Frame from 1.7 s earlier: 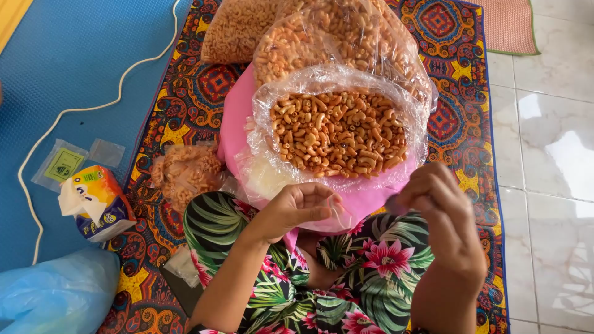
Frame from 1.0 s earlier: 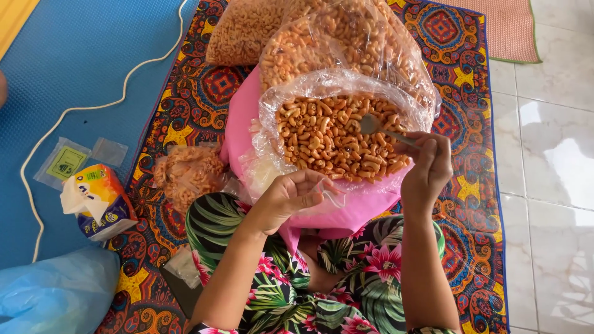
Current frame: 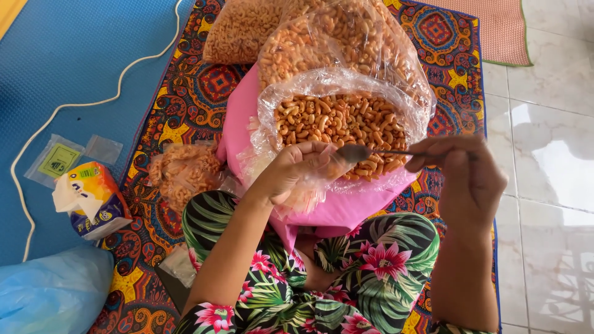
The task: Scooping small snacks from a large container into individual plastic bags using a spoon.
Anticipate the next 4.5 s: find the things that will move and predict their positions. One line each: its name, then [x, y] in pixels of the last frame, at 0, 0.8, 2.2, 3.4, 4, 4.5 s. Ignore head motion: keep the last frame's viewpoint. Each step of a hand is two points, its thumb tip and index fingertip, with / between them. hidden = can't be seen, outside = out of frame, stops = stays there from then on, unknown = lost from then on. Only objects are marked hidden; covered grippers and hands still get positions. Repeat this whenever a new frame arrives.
metal spoon: [390, 152] [372, 132] [380, 154] [387, 130] [389, 149] [380, 165]
left hand: [325, 161]/[334, 151] [313, 155]/[317, 146] [328, 157]/[337, 146] [308, 149]/[313, 144] [318, 153]/[327, 144] [322, 160]/[334, 153]
right hand: [452, 150]/[438, 150] [417, 135]/[401, 137] [428, 152]/[416, 150] [442, 136]/[426, 134] [449, 146]/[435, 147] [433, 170]/[421, 170]

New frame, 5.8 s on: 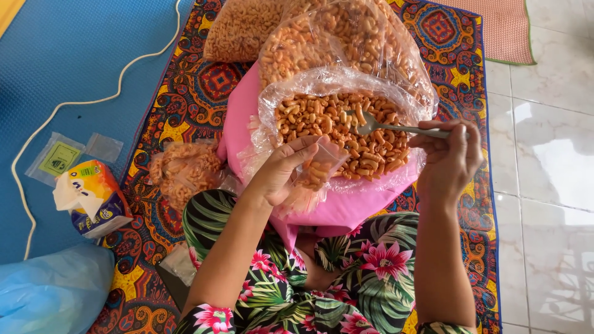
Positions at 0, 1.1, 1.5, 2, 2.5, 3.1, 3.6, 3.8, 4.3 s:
metal spoon: [397, 128] [413, 141] [378, 134] [387, 132] [380, 153] [376, 160] [376, 130] [377, 130] [398, 133]
right hand: [467, 128]/[453, 128] [493, 141]/[469, 145] [425, 134]/[408, 136] [455, 136]/[440, 137] [444, 151]/[431, 149] [441, 164]/[418, 167] [423, 133]/[405, 134] [425, 133]/[408, 131] [469, 132]/[452, 134]

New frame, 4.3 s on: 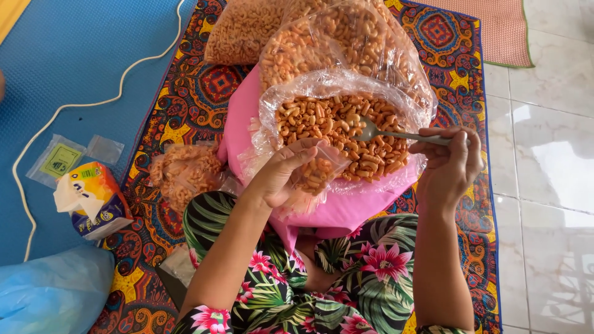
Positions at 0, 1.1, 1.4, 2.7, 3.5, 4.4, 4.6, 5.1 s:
metal spoon: [397, 135] [365, 169] [362, 174] [416, 166] [407, 176] hidden hidden hidden
small clear plastic bag: [319, 168] [332, 179] [338, 180] [348, 166] [343, 169] [350, 194] [351, 194] [346, 209]
left hand: [313, 150]/[320, 144] [335, 154]/[343, 156] [343, 159]/[351, 160] [337, 151]/[342, 141] [335, 152]/[340, 142] [351, 178]/[352, 177] [352, 180]/[353, 177] [364, 205]/[362, 199]
right hand: [468, 134]/[452, 136] [416, 169]/[398, 171] [405, 176]/[389, 179] [491, 191]/[485, 185] [482, 210]/[474, 201] [373, 183]/[373, 180] [374, 185]/[374, 185] [373, 197]/[370, 200]

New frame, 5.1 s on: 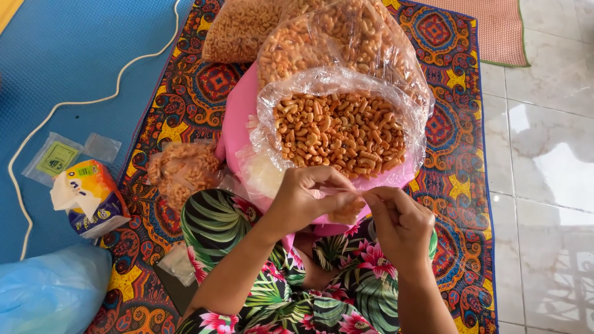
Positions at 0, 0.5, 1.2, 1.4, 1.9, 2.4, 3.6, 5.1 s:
metal spoon: hidden hidden [396, 256] [389, 259] [384, 255] [387, 258] hidden hidden
small clear plastic bag: [343, 206] [323, 212] [160, 167] [170, 157] stops
small clear plastic bag: hidden hidden hidden hidden [247, 155] [242, 157] [333, 187] [325, 225]
left hand: [361, 203]/[359, 197] [307, 211]/[307, 206] [142, 164]/[144, 167] [158, 149]/[147, 141] [239, 145]/[232, 147] [226, 147]/[226, 144] [322, 225]/[329, 217] [340, 247]/[330, 247]
right hand: [370, 195]/[367, 198] [351, 209]/[350, 209] [423, 210]/[408, 215] [430, 208]/[411, 215] [414, 211]/[395, 220] [410, 214]/[392, 222] [327, 229]/[334, 221] [340, 229]/[346, 226]

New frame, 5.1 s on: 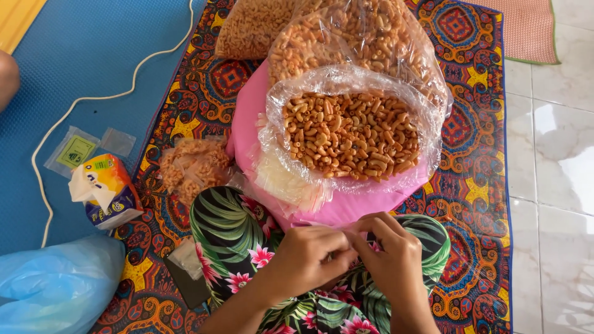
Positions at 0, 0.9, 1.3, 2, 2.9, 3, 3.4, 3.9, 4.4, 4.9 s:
metal spoon: hidden hidden [433, 171] [399, 154] [416, 132] [407, 131] [424, 113] [400, 124] [444, 133] [390, 141]
small clear plastic bag: [336, 232] [342, 219] [324, 204] [319, 169] [332, 153] [333, 153] [335, 146] [340, 141] [330, 134] [319, 143]
left hand: [351, 257]/[340, 256] [340, 216]/[349, 202] [318, 205]/[331, 197] [315, 158]/[326, 149] [334, 136]/[344, 132] [336, 135]/[346, 132] [336, 126]/[348, 122] [336, 120]/[351, 114] [323, 118]/[335, 112] [311, 121]/[322, 122]
right hand: [351, 236]/[357, 233] [363, 228]/[365, 205] [483, 180]/[460, 174] [446, 159]/[424, 159] [475, 116]/[458, 115] [458, 113]/[446, 113] [493, 100]/[477, 99] [457, 117]/[441, 115] [544, 143]/[524, 136] [441, 143]/[422, 142]

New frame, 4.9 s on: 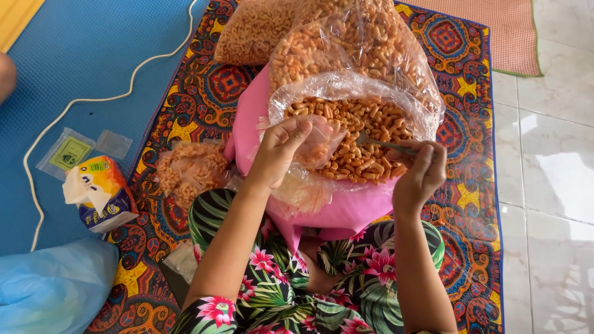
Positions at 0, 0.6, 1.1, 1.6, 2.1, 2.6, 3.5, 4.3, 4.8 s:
metal spoon: [385, 145] [420, 134] [402, 125] [379, 132] [375, 138] [378, 143] [381, 141] [397, 144] [395, 156]
small clear plastic bag: [318, 145] [332, 153] [333, 154] [340, 153] [349, 158] [346, 163] [315, 159] [328, 163] [331, 167]
left hand: [311, 123]/[321, 124] [330, 135]/[341, 132] [331, 132]/[341, 126] [339, 124]/[349, 127] [347, 134]/[360, 132] [345, 137]/[358, 140] [312, 134]/[323, 134] [322, 143]/[334, 138] [326, 142]/[338, 143]
right hand: [433, 147]/[415, 145] [495, 127]/[477, 128] [462, 115]/[448, 112] [434, 116]/[412, 116] [428, 122]/[412, 120] [437, 124]/[410, 126] [437, 147]/[419, 146] [469, 150]/[450, 147] [483, 170]/[449, 156]

